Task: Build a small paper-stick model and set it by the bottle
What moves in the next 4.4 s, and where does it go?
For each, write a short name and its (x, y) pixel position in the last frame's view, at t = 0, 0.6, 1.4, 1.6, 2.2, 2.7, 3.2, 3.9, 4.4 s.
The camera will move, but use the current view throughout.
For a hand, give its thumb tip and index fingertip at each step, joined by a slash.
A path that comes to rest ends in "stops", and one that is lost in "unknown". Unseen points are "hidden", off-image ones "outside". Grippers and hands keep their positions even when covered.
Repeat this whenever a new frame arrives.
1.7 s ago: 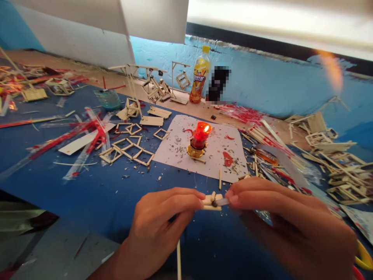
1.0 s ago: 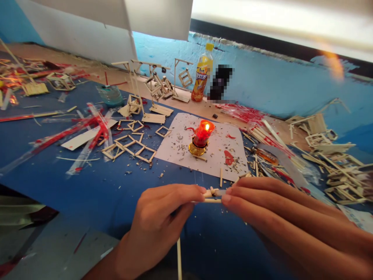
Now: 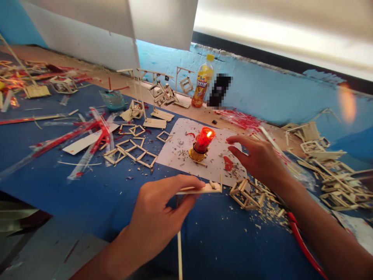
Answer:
stick stand with slatted base and arm: (199, 190) (214, 199) (217, 202) (216, 203) (216, 207) (210, 219) (216, 228) (211, 223) (214, 220)
left hand: (194, 190)/(204, 187) (203, 201)/(213, 202) (203, 206)/(220, 209) (206, 207)/(219, 209) (200, 210)/(216, 215) (206, 203)/(216, 203) (217, 213)/(218, 218) (207, 187)/(213, 191) (223, 191)/(223, 199)
right hand: (233, 148)/(227, 142) (229, 208)/(230, 186) (230, 209)/(237, 178) (233, 210)/(237, 183) (233, 219)/(242, 190) (233, 226)/(238, 204) (234, 229)/(240, 202) (235, 229)/(238, 196) (238, 219)/(247, 184)

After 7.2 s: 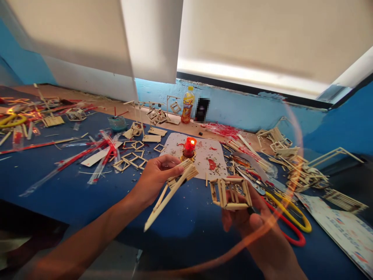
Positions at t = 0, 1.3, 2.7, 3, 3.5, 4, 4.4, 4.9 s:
stick stand with slatted base and arm: (183, 175) (208, 243) (209, 256) (207, 252) (218, 239) (221, 244) (216, 249) (213, 252)
small stick cube frame: (231, 194) (242, 223) (247, 231) (248, 232) (251, 223) (256, 225) (251, 225) (249, 228)
left hand: (188, 168)/(181, 165) (208, 222)/(207, 229) (189, 217)/(195, 229) (175, 211)/(182, 220) (220, 260)/(217, 221) (218, 242)/(221, 241) (210, 243)/(216, 239) (206, 236)/(213, 237)
right hand: (255, 217)/(231, 178) (264, 213)/(230, 204) (266, 213)/(231, 207) (267, 215)/(232, 208) (270, 209)/(234, 202) (277, 215)/(239, 202) (271, 214)/(235, 203) (268, 215)/(233, 205)

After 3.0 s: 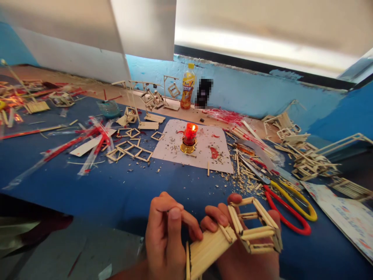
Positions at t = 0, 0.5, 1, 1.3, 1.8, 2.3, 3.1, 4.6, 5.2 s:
stick stand with slatted base and arm: (209, 250) (222, 235) (225, 240) (218, 244) (215, 247) (214, 238) (203, 183) (217, 200) (218, 216)
small stick cube frame: (255, 226) (257, 217) (264, 219) (258, 219) (256, 222) (257, 216) hidden (244, 185) (245, 196)
left hand: (173, 206)/(180, 216) (226, 264)/(221, 219) (222, 240)/(224, 236) (211, 237)/(218, 234) (207, 230)/(215, 233) (223, 256)/(221, 226) (203, 179)/(203, 187) (225, 200)/(222, 197) (213, 195)/(216, 204)
right hand: (277, 208)/(236, 200) (280, 202)/(239, 194) (289, 208)/(244, 194) (282, 207)/(240, 194) (277, 208)/(237, 197) (283, 199)/(240, 191) unknown

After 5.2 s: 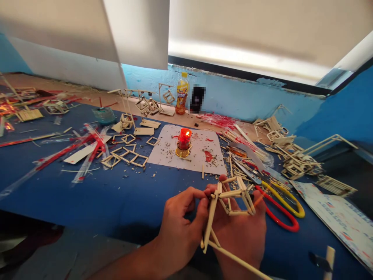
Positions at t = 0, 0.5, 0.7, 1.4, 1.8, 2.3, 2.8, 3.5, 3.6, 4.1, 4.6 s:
stick stand with slatted base and arm: (211, 218) (210, 215) (213, 205) (200, 188) (200, 189) (204, 197) (198, 194) (197, 189) (197, 189) (197, 186) (194, 188)
small stick cube frame: (236, 197) (238, 198) (243, 196) (231, 197) (214, 192) (208, 183) (212, 176) (229, 201) (228, 197) (225, 198) (205, 197)
left hand: (206, 197)/(209, 206) (201, 190)/(202, 196) (219, 216)/(215, 202) (203, 186)/(206, 185) (206, 186)/(211, 179) (210, 189)/(212, 185) (205, 185)/(203, 186) (202, 189)/(204, 182) (201, 188)/(202, 181) (196, 185)/(198, 178) (199, 184)/(201, 178)
right hand: (256, 190)/(227, 181) (259, 190)/(233, 180) (269, 190)/(238, 176) (259, 201)/(231, 172) (228, 186)/(212, 168) (216, 173)/(204, 164) (227, 162)/(212, 168) (264, 201)/(230, 177) (263, 195)/(230, 176) (257, 195)/(224, 175) (211, 195)/(204, 174)

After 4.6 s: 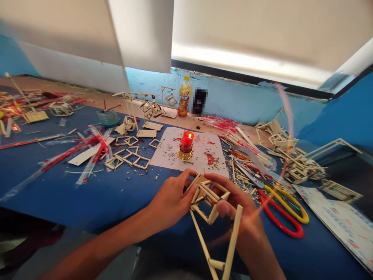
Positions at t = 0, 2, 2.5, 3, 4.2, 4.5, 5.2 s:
small stick cube frame: (209, 201) (205, 186) (202, 178) (199, 177) (201, 171) stops
right hand: (216, 199)/(207, 177) (219, 172)/(203, 167) (211, 174)/(203, 165) (205, 173)/(201, 164) (208, 170)/(207, 164) (208, 169)/(206, 163) (207, 172)/(209, 167)

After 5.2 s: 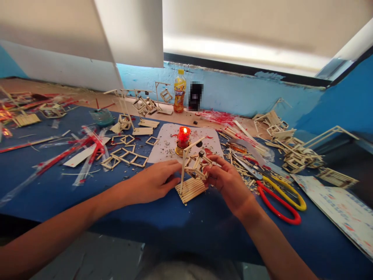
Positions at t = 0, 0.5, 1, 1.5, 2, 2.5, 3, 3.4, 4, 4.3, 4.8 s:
small stick cube frame: (199, 166) (202, 169) (199, 167) (203, 167) (208, 174) (208, 174) (202, 172) (191, 161) (200, 163) stops
left hand: (181, 180)/(188, 179) (195, 171)/(196, 140) (187, 160)/(191, 131) (189, 185)/(188, 169) (193, 187)/(192, 177) (193, 187)/(192, 178) (193, 187)/(191, 181) (191, 187)/(190, 180) (192, 186)/(197, 164) (194, 187)/(200, 166) (194, 187)/(198, 162)
right hand: (204, 167)/(206, 161) (200, 168)/(204, 164) (200, 166)/(203, 163) (206, 168)/(205, 164) (206, 168)/(198, 168) (206, 169)/(198, 170) (201, 167)/(196, 168) (195, 158)/(194, 162) (203, 158)/(205, 158) (203, 158)/(205, 158) (207, 156)/(207, 153)

